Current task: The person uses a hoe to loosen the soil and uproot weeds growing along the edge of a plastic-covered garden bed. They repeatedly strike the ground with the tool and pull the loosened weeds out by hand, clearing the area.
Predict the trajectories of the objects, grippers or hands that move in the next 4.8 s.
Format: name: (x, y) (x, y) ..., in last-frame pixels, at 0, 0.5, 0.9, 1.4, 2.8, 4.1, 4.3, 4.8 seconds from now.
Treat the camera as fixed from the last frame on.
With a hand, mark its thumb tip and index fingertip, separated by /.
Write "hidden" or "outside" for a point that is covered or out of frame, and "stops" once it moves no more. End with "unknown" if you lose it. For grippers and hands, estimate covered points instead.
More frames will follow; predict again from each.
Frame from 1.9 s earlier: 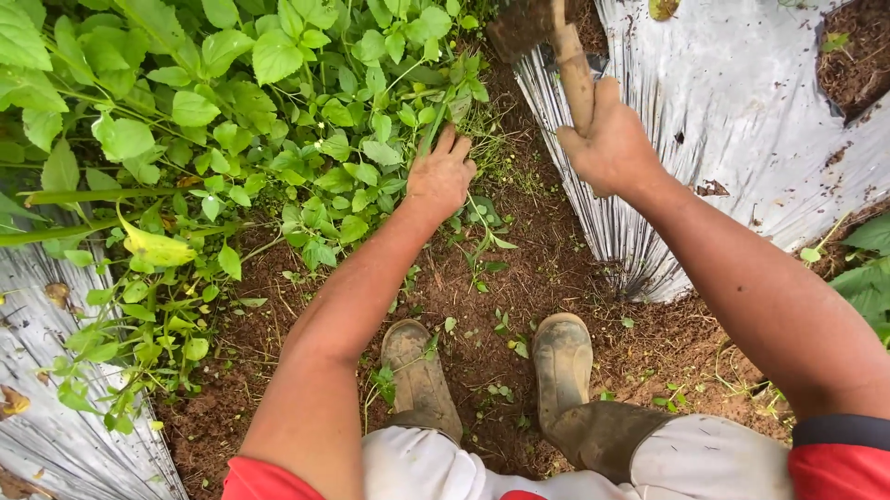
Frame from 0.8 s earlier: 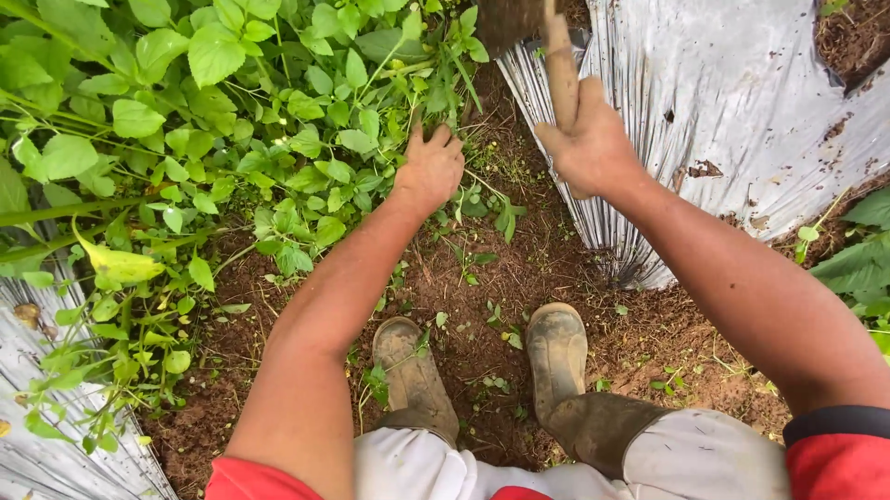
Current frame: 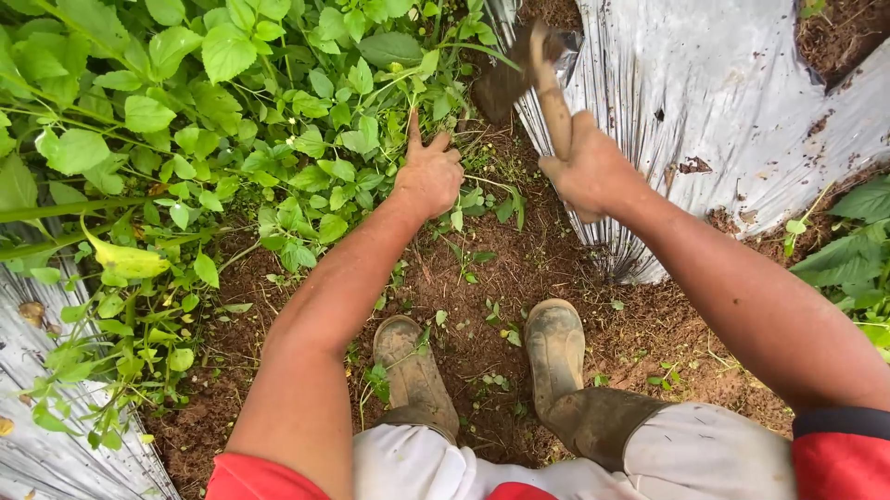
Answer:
short hand hoe with wooden handle: (542, 81) (557, 99) (565, 101) (572, 120) (520, 102) (552, 77) (531, 129) (550, 126)
left hand: (448, 188)/(440, 196) (443, 188)/(437, 193) (441, 189)/(434, 193) (440, 189)/(436, 188) (413, 188)/(409, 187) (384, 206)/(378, 210) (384, 207)/(377, 211) (376, 213)/(367, 224)
right hand: (544, 162)/(564, 139) (560, 174)/(582, 152) (573, 179)/(593, 156) (581, 201)/(605, 182) (525, 178)/(538, 157) (550, 160)/(567, 138) (555, 199)/(557, 174) (567, 193)/(577, 170)

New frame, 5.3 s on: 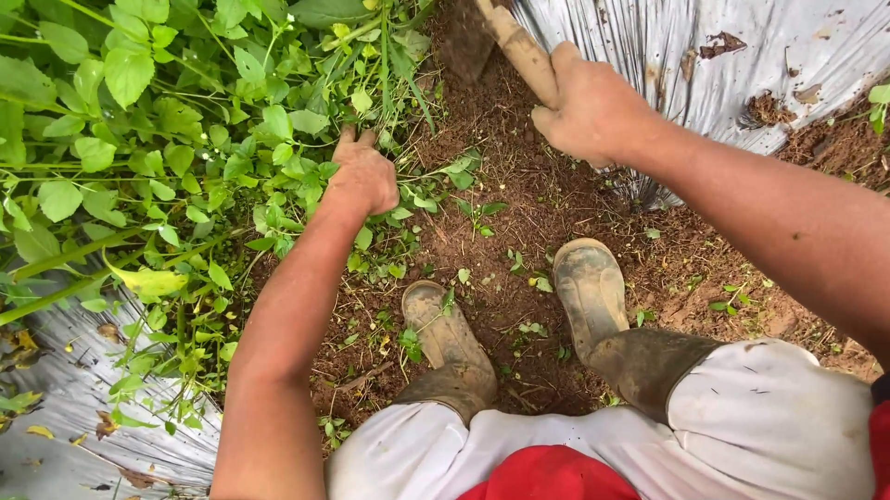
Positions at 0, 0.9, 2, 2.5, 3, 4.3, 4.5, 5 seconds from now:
short hand hoe with wooden handle: (502, 28) outside (505, 103) (501, 125) (494, 107) outside outside outside
left hand: (374, 195)/(368, 199) (477, 108)/(474, 150) (436, 185)/(435, 194) (412, 193)/(416, 199) (361, 203)/(377, 192) (525, 167)/(515, 183) (579, 161)/(534, 167) (470, 136)/(456, 159)
right hand: (543, 120)/(554, 82) (545, 102)/(564, 68) (527, 190)/(529, 163) (537, 193)/(542, 174) (529, 180)/(532, 153) (628, 72)/(654, 40) (629, 71)/(656, 48) (631, 68)/(656, 38)

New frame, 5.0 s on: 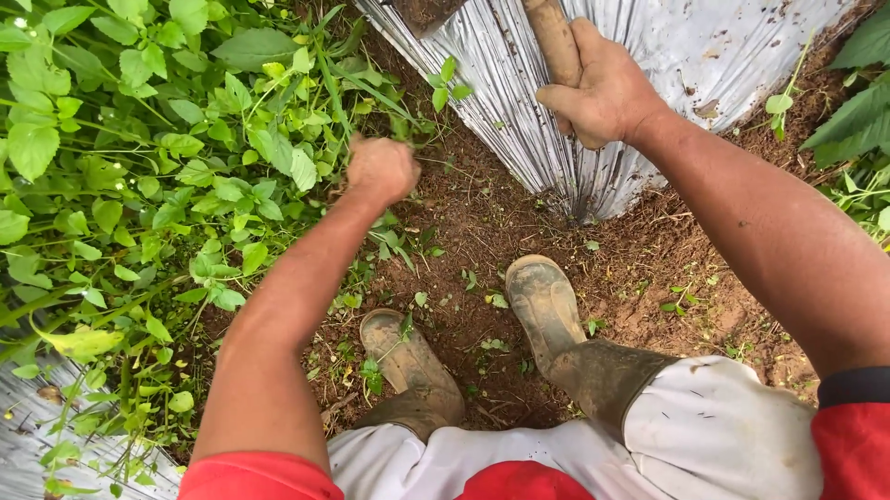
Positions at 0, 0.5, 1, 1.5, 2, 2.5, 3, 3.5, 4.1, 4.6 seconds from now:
short hand hoe with wooden handle: (542, 14) outside outside outside (347, 19) outside outside (349, 34) (390, 68) (390, 112)
bunch of uprooted green weeds: hidden hidden hidden hidden hidden hidden hidden (336, 112) (336, 112) (360, 196)
left hand: (409, 161)/(397, 185) (431, 215)/(469, 165) (333, 143)/(305, 94) (298, 132)/(294, 50) (314, 111)/(313, 105) (322, 123)/(323, 120) (325, 138)/(324, 134) (335, 157)/(328, 145) (338, 176)/(331, 160) (335, 220)/(344, 194)
right hand: (539, 92)/(558, 63) (536, 90)/(557, 57) (538, 85)/(556, 57) (352, 64)/(369, 29) (371, 96)/(381, 77) (351, 48)/(376, 25) (374, 72)/(380, 23) (397, 106)/(402, 76) (393, 84)/(394, 92) (417, 173)/(415, 133)

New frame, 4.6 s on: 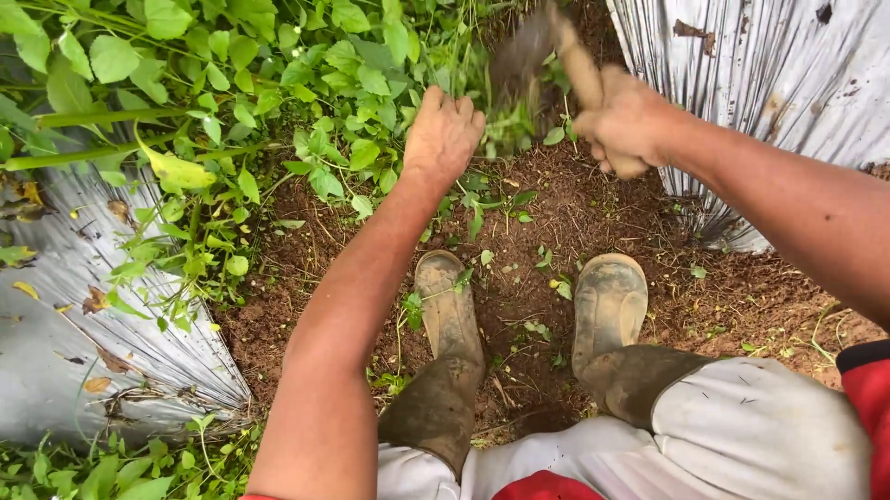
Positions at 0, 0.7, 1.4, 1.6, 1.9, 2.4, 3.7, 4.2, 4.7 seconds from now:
short hand hoe with wooden handle: (570, 49) outside outside outside outside outside outside outside outside
bunch of uprooted green weeds: (503, 128) (533, 139) (513, 115) (512, 120) (514, 122) (511, 121) (512, 122) (530, 125) (523, 152)
left hand: (443, 145)/(461, 122) (495, 80)/(583, 54) (486, 92)/(482, 95) (474, 105)/(487, 94) (472, 107)/(485, 98) (470, 105)/(485, 95) (462, 111)/(480, 98) (488, 122)/(522, 77) (483, 145)/(499, 129)
right hand: (570, 126)/(579, 82) (630, 47)/(664, 12) (609, 8)/outside (610, 18)/outside outside (632, 41)/(660, 8) (579, 14)/outside (620, 56)/(636, 27) (603, 17)/outside

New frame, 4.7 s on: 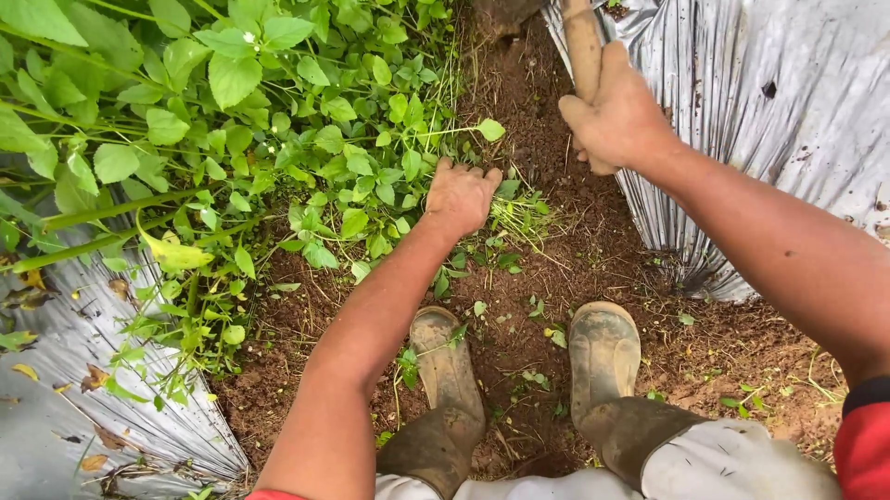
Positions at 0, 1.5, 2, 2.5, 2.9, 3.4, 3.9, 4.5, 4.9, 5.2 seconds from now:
short hand hoe with wooden handle: (578, 22) (571, 151) (587, 89) (597, 67) (580, 125) (570, 218) (498, 301) (508, 269) (484, 274) (502, 267)
bunch of uprooted green weeds: (506, 214) (497, 273) (521, 264) (520, 263) (485, 300) (422, 323) (430, 309) (397, 299) (390, 299) (388, 308)
left hand: (468, 208)/(482, 192) (467, 261)/(487, 251) (487, 245)/(560, 207) (490, 239)/(502, 234) (457, 285)/(471, 274) (394, 308)/(421, 291) (421, 297)/(432, 289) (392, 295)/(390, 283) (386, 303)/(386, 286) (385, 310)/(386, 288)
right hand: (566, 107)/(587, 72) (600, 222)/(609, 202) (602, 182)/(621, 148) (602, 163)/(610, 138) (596, 207)/(604, 184) (565, 282)/(570, 261) (480, 350)/(490, 340) (479, 314)/(493, 306) (463, 326)/(473, 316) (460, 303)/(474, 299)

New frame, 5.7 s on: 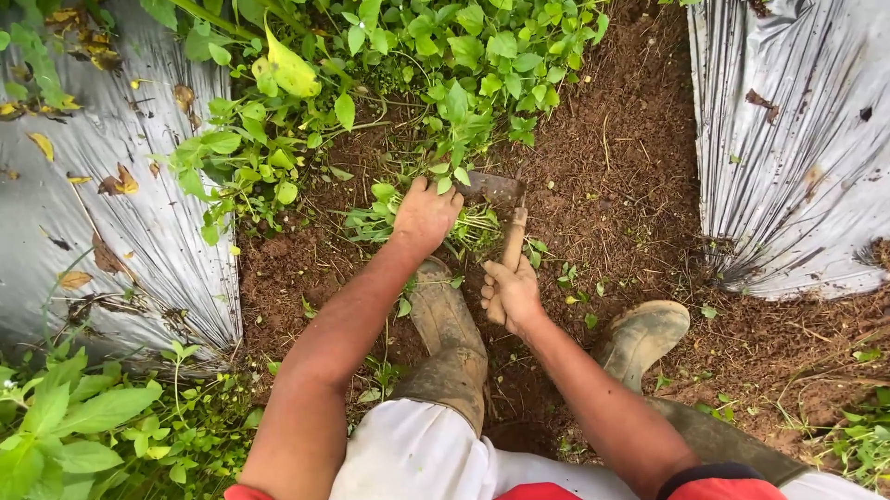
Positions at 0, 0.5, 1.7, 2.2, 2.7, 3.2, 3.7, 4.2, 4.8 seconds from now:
short hand hoe with wooden handle: (517, 219) (585, 188) (603, 189) (570, 190) (559, 181) (609, 168) (622, 117) (625, 65) (609, 105)
bunch of uprooted green weeds: (434, 222) (430, 214) (438, 201) (431, 198) (429, 189) (439, 183) (450, 184) (460, 186) (451, 188)
left hand: (441, 212)/(448, 211) (426, 208)/(429, 201) (440, 193)/(443, 192) (429, 195)/(435, 193) (429, 186)/(434, 178) (434, 187)/(445, 172) (438, 187)/(455, 175) (451, 189)/(469, 181) (446, 194)/(461, 182)
right hand: (487, 264)/(498, 261) (526, 217)/(537, 213) (542, 210)/(554, 212) (510, 218)/(522, 216) (509, 217)/(521, 208) (555, 207)/(568, 204) (563, 155)/(578, 154) (567, 106)/(582, 107) (558, 139)/(570, 139)

